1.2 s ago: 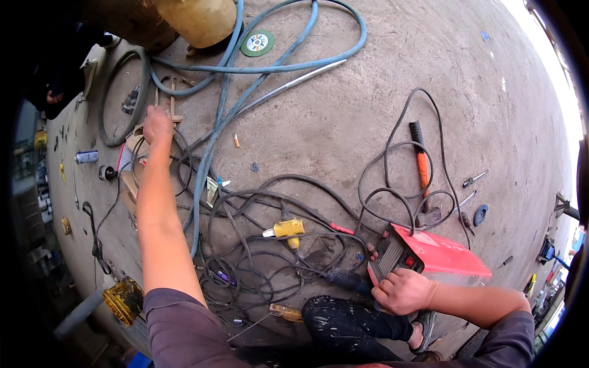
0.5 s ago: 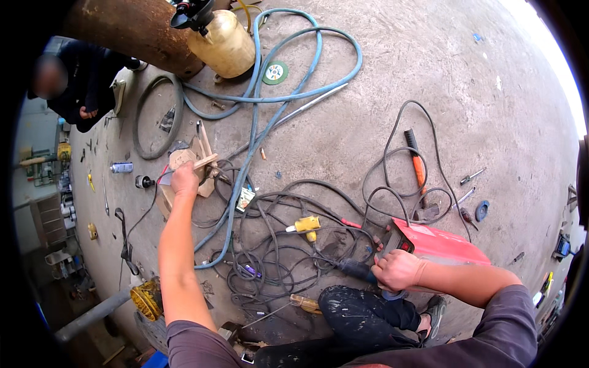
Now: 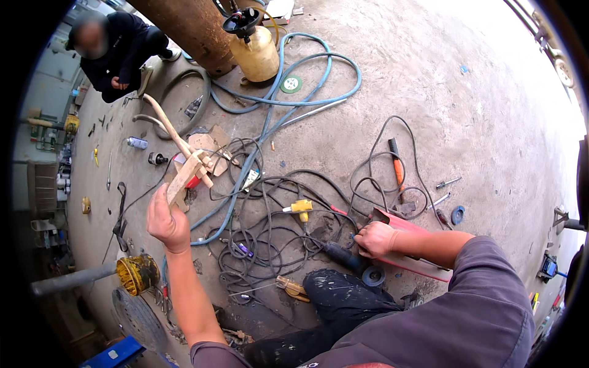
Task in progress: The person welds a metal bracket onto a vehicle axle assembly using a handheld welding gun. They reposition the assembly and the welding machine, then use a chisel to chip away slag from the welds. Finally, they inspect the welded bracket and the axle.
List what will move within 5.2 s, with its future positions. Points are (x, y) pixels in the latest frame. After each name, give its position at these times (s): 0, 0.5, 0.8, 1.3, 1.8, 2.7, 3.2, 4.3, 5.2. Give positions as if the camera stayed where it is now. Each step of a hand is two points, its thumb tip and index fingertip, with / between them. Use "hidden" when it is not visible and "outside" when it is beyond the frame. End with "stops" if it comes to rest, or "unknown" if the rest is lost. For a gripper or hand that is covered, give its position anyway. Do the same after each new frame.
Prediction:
rusty metal plate with holes: (184, 178) (259, 301) (298, 346) outside outside outside (472, 356) (463, 362) (464, 365)
long bent rusty bolt: (171, 132) (288, 289) (318, 332) outside outside hidden hidden (453, 367) outside
shorter broken rusty bolt: (166, 131) (249, 264) (276, 321) outside outside outside (463, 365) outside outside
left hand: (166, 203)/(163, 184) (237, 309)/(230, 303) (279, 357)/(273, 354) outside outside outside (478, 352)/(478, 351) (469, 362)/(468, 360) (470, 363)/(469, 363)
right hand: (362, 253)/(366, 243) (357, 241)/(360, 232) (356, 232)/(358, 222) (347, 201)/(343, 194) (330, 233)/(324, 222) outside outside (458, 366)/outside outside

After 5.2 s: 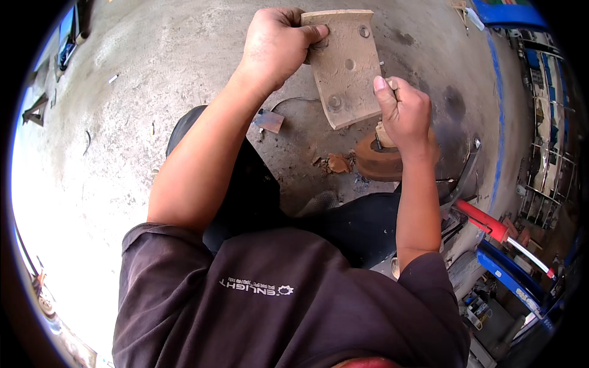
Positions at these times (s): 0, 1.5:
rusty metal plate with holes: (346, 66) (308, 65)
long bent rusty bolt: (390, 85) (375, 91)
left hand: (325, 27)/(324, 31) (296, 34)/(290, 34)
right hand: (374, 81)/(387, 97) (410, 52)/(399, 62)

